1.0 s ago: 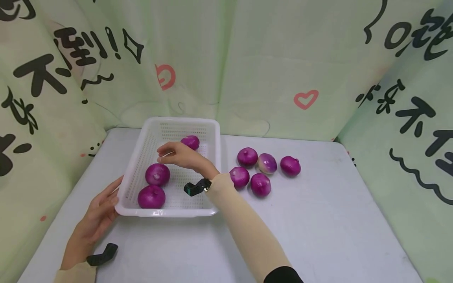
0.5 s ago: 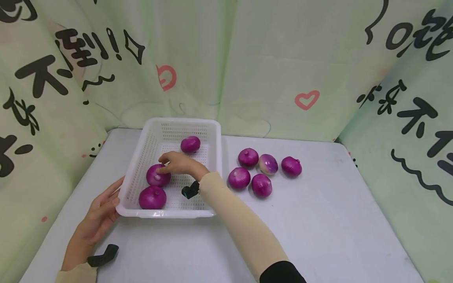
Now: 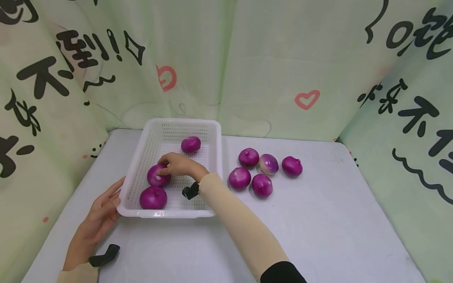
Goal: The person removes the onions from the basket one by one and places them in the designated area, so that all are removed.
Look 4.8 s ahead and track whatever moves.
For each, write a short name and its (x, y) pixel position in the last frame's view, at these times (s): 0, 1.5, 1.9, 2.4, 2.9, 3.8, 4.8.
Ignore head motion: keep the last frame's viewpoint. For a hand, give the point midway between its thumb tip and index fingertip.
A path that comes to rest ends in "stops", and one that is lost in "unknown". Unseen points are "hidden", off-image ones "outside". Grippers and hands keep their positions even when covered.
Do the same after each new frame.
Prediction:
purple onion: (159, 176) (161, 156) (165, 156) (189, 151) (217, 152) (265, 158) (291, 180)
right hand: (165, 169) (172, 149) (176, 148) (200, 143) (229, 144) (276, 152) (299, 174)

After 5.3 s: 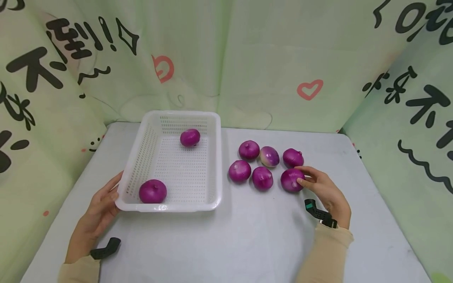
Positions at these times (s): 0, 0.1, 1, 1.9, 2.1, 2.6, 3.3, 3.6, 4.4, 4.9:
right hand: (299, 173) (299, 173) (302, 173) (308, 166) (306, 162) (269, 152) (216, 167) (187, 179) (162, 181) (159, 187)

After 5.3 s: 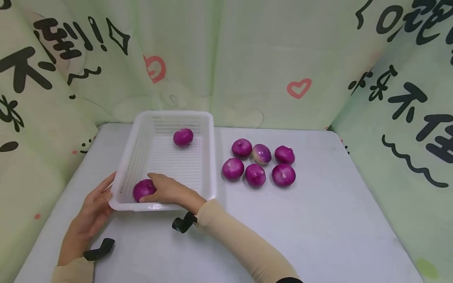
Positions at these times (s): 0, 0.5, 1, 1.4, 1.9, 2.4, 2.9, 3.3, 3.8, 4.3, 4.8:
purple onion: (145, 191) (146, 192) (147, 191) (148, 191) (148, 189) (147, 188) (147, 188) (147, 187) (147, 183) (161, 173) (195, 167)
right hand: (153, 186) (153, 191) (155, 188) (153, 189) (153, 187) (153, 185) (153, 185) (153, 183) (153, 179) (167, 168) (200, 162)

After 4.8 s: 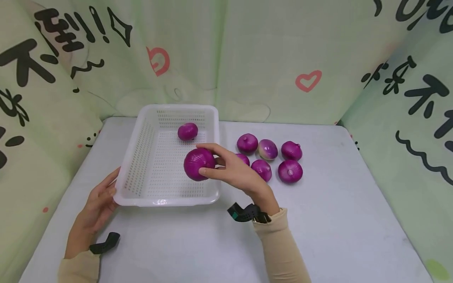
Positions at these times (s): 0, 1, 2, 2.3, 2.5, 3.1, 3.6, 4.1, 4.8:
purple onion: (199, 164) (275, 159) (322, 163) (321, 164) stops
right hand: (205, 159) (281, 154) (330, 159) (330, 160) (329, 160) (331, 161) (337, 162) (344, 164) (343, 164)

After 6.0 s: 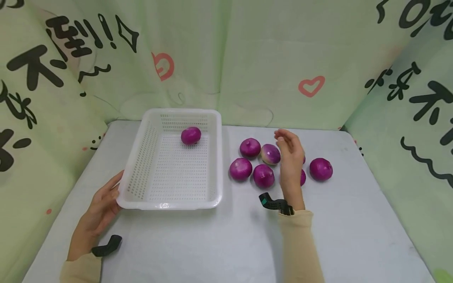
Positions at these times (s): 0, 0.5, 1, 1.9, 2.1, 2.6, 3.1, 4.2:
right hand: (284, 134) (209, 121) (189, 122) (193, 133) (193, 137) (192, 140) (192, 141) (189, 133)

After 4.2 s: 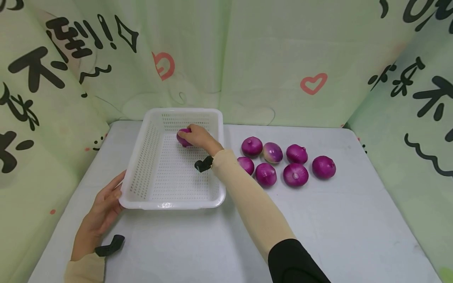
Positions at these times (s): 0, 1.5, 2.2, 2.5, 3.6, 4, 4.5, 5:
purple onion: (185, 138) (184, 136) (184, 134) (191, 134) (261, 163) (297, 175) (328, 188) (326, 190)
right hand: (191, 133) (187, 130) (189, 128) (198, 126) (274, 152) (311, 165) (342, 179) (341, 183)

